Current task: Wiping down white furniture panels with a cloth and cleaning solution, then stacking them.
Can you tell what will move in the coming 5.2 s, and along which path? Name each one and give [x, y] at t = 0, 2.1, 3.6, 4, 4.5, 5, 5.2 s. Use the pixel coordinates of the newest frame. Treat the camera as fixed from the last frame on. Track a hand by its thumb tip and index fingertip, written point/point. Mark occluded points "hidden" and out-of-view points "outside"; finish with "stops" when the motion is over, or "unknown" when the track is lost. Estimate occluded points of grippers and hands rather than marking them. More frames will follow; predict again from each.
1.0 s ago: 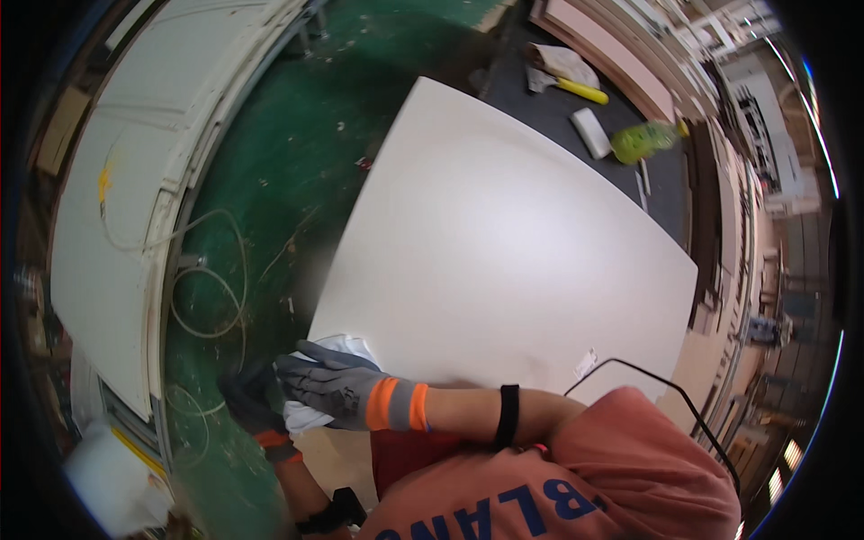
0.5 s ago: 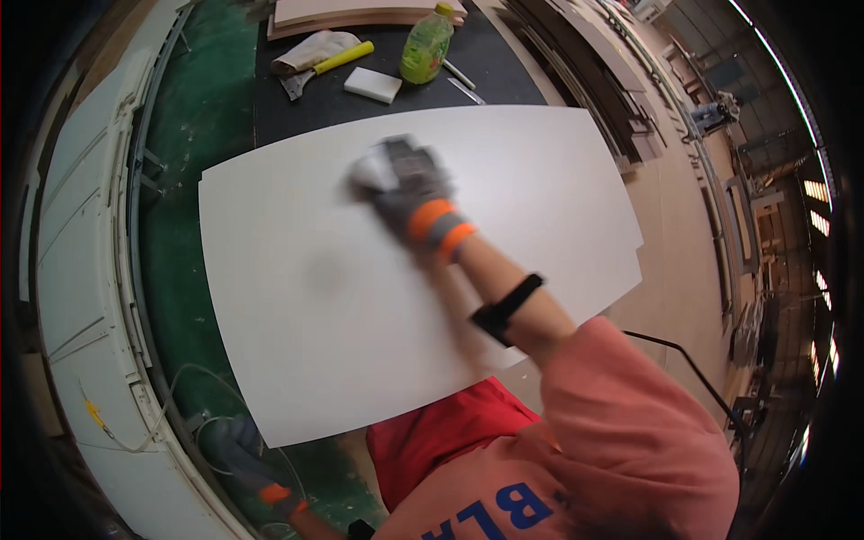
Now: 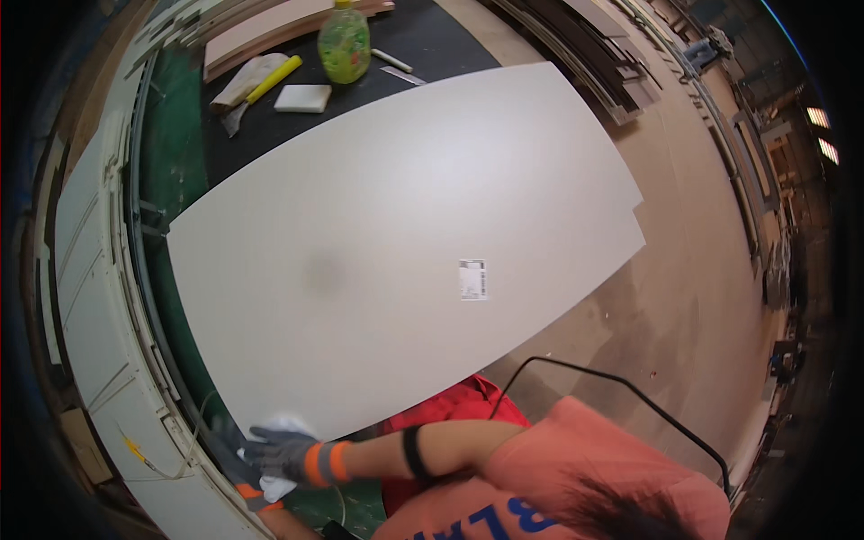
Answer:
white wiping cloth: [279, 452] [640, 269] [621, 247] [607, 232] [623, 235] [657, 254] [649, 272]
white panel with hinge holes: [398, 243] [398, 243] [416, 60] [364, 47] [391, 150] [436, 208] [467, 210]
left hand: [213, 430]/[228, 408] [413, 381]/[403, 331] outside outside/[140, 2] [211, 69]/[177, 98] [289, 119]/[275, 137] [306, 87]/[308, 83]
right hand: [288, 467]/[258, 455] [640, 258]/[625, 267] [653, 239]/[630, 217] [638, 222]/[610, 203] [655, 230]/[631, 211] [681, 253]/[657, 235] [636, 268]/[627, 277]

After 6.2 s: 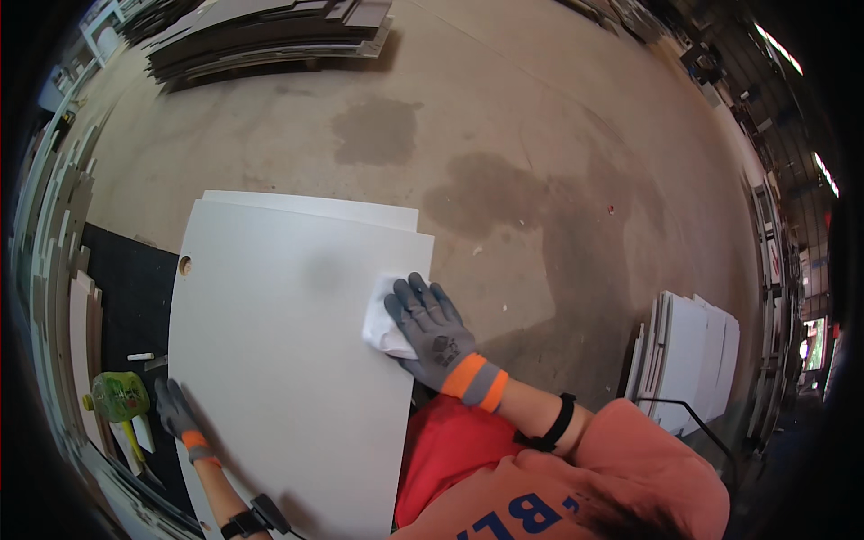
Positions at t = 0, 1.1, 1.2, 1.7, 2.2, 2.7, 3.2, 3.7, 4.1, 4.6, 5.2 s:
white wiping cloth: [389, 317] [420, 266] [423, 285] [210, 201] [190, 388] [189, 448] outside [221, 530] [226, 538] stops
left hand: [170, 384]/[159, 379] [191, 361]/[174, 364] [191, 355]/[175, 358] [198, 353]/[178, 353] [174, 435]/[167, 435] outside outside outside stops
right hand: [394, 348]/[393, 296] [416, 292]/[404, 242] [435, 315]/[421, 263] [199, 224]/[198, 189] [192, 410]/[173, 387] [194, 467]/[175, 437] outside outside/[211, 530] outside outside outside

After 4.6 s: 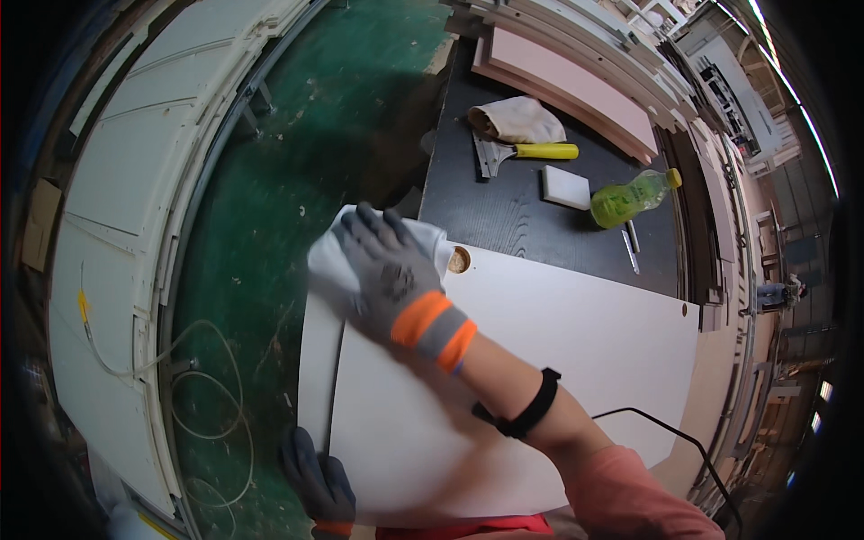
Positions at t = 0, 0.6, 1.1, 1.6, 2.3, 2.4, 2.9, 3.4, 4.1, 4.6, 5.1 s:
white wiping cloth: [367, 251] [358, 249] [414, 193] [345, 516] [609, 471] [547, 479] [589, 440] [555, 325] [370, 485] [663, 423] [665, 446]
left hand: [328, 466]/[299, 437] [329, 467]/[300, 437] [293, 466]/[272, 441] [241, 514]/[214, 489] [318, 463]/[296, 446] [311, 462]/[286, 447] [210, 452]/[200, 421] [219, 407]/[206, 387] [236, 301]/[234, 272] [442, 470]/[459, 417] [392, 492]/[408, 455]
right hand: [340, 281]/[343, 223] [333, 270]/[336, 220] [454, 166]/[414, 167] outside/[315, 519] [595, 481]/[623, 461] [530, 497]/[538, 470] [566, 446]/[594, 425] [541, 324]/[564, 303] [374, 512]/[342, 486] [655, 420]/[666, 417] [677, 446]/[664, 440]

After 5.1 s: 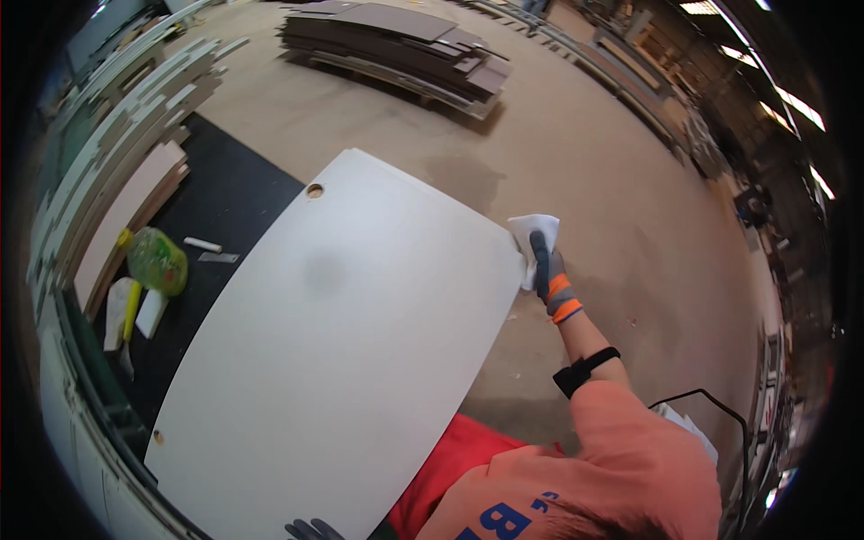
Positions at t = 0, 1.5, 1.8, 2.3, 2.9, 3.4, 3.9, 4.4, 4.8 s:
white wiping cloth: [532, 243] [471, 185] [363, 159] [328, 150] [414, 164] [366, 163] [191, 493] [196, 438] [313, 133]
white panel with hinge holes: [344, 351] [222, 414] [166, 367] [279, 388] [340, 370] [330, 395] [340, 389] stops
right hand: [538, 232]/[529, 237] [509, 170]/[463, 163] [397, 130]/[364, 135] [323, 130]/[313, 127] [414, 146]/[402, 155] [359, 151]/[351, 157] [206, 519]/[182, 495] [215, 457]/[185, 437] [290, 124]/[294, 131]

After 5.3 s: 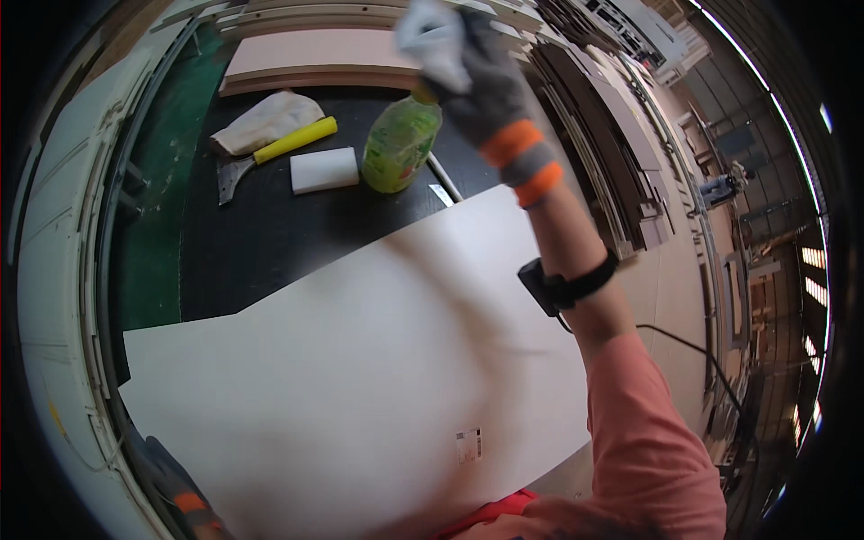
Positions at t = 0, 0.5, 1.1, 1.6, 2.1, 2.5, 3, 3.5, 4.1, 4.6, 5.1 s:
white wiping cloth: [432, 43] [408, 86] [423, 90] stops
small metal blade: [441, 194] [441, 194] [441, 194] [446, 201] [500, 180] [553, 135] [427, 274] [418, 269] [457, 189] [457, 239] [452, 243]
left hand: [141, 446]/[123, 431] [144, 450]/[126, 431] [229, 352]/[209, 320] [418, 272]/[397, 244] [421, 280]/[398, 248] [421, 274]/[404, 242] [443, 282]/[434, 263] [436, 285]/[431, 265] [527, 345]/[524, 313] [527, 350]/[521, 323] [520, 352]/[523, 321]
right hand: [433, 78]/[451, 25] [405, 118]/[410, 42] [490, 172]/[494, 174] [457, 191]/[471, 191] [508, 185]/[531, 154] [552, 167]/[547, 158] [459, 279]/[458, 261] [462, 269]/[435, 240] [465, 191]/[455, 196] [467, 229]/[457, 231] [465, 233]/[452, 232]

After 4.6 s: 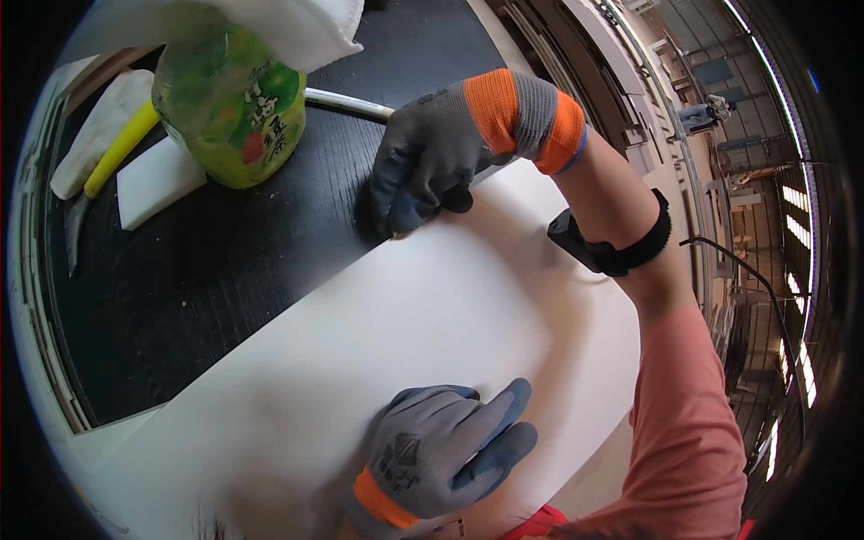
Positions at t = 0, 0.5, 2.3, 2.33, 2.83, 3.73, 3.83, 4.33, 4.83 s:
small metal blade: [394, 235] [390, 237] [384, 237] [383, 237] [373, 239] [334, 180] [329, 173] [357, 156] [357, 156]
left hand: [521, 431]/[512, 388] [511, 426]/[515, 380] [506, 429]/[517, 382] [503, 429]/[514, 383] [506, 429]/[515, 384] [507, 424]/[510, 381] [499, 423]/[511, 385] [106, 486]/[107, 463] unknown
right hand: [407, 220]/[393, 222] [405, 225]/[385, 223] [403, 226]/[378, 224] [401, 226]/[376, 224] [397, 227]/[373, 225] [394, 183]/[347, 159] [416, 198]/[374, 154] [597, 189]/[587, 175] [536, 173]/[539, 176]

